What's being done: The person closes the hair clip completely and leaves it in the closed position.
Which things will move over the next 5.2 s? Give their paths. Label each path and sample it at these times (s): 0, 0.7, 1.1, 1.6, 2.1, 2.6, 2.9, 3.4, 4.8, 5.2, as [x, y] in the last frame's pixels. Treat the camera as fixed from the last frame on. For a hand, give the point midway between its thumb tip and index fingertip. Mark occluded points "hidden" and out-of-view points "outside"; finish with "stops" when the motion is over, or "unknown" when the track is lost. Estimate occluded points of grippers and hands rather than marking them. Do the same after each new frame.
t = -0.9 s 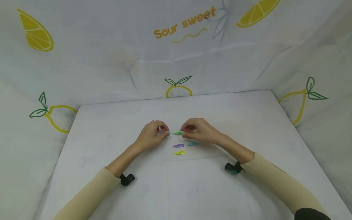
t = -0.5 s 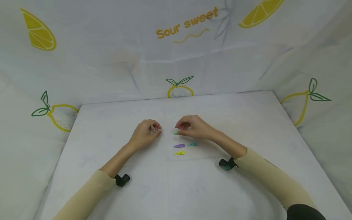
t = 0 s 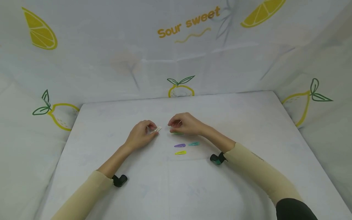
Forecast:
white snap hair clip: [157, 130] [159, 129] [159, 129] [159, 129] [159, 129] [159, 130] [159, 131] [159, 130] [168, 127] [169, 127]
left hand: [161, 132] [160, 133] [160, 134] [160, 134] [160, 134] [160, 134] [160, 135] [160, 133] [168, 130] [169, 129]
right hand: [174, 130] [166, 129] [165, 129] [164, 129] [164, 130] [164, 130] [164, 131] [166, 130] [176, 128] [177, 129]

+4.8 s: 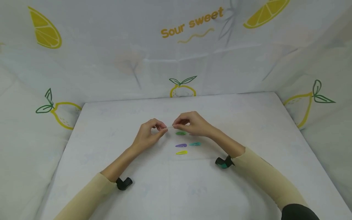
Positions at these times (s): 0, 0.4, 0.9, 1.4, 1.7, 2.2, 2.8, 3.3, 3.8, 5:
white snap hair clip: [170, 127] [171, 127] [172, 126] [172, 126] [173, 127] [173, 128] [174, 127] [177, 129] [184, 131] [195, 143]
left hand: [170, 130] [171, 129] [172, 130] [173, 129] [172, 130] [173, 130] [173, 130] [176, 133] [182, 135] [192, 146]
right hand: [178, 128] [179, 129] [181, 128] [181, 128] [181, 128] [181, 128] [182, 127] [185, 130] [192, 132] [203, 145]

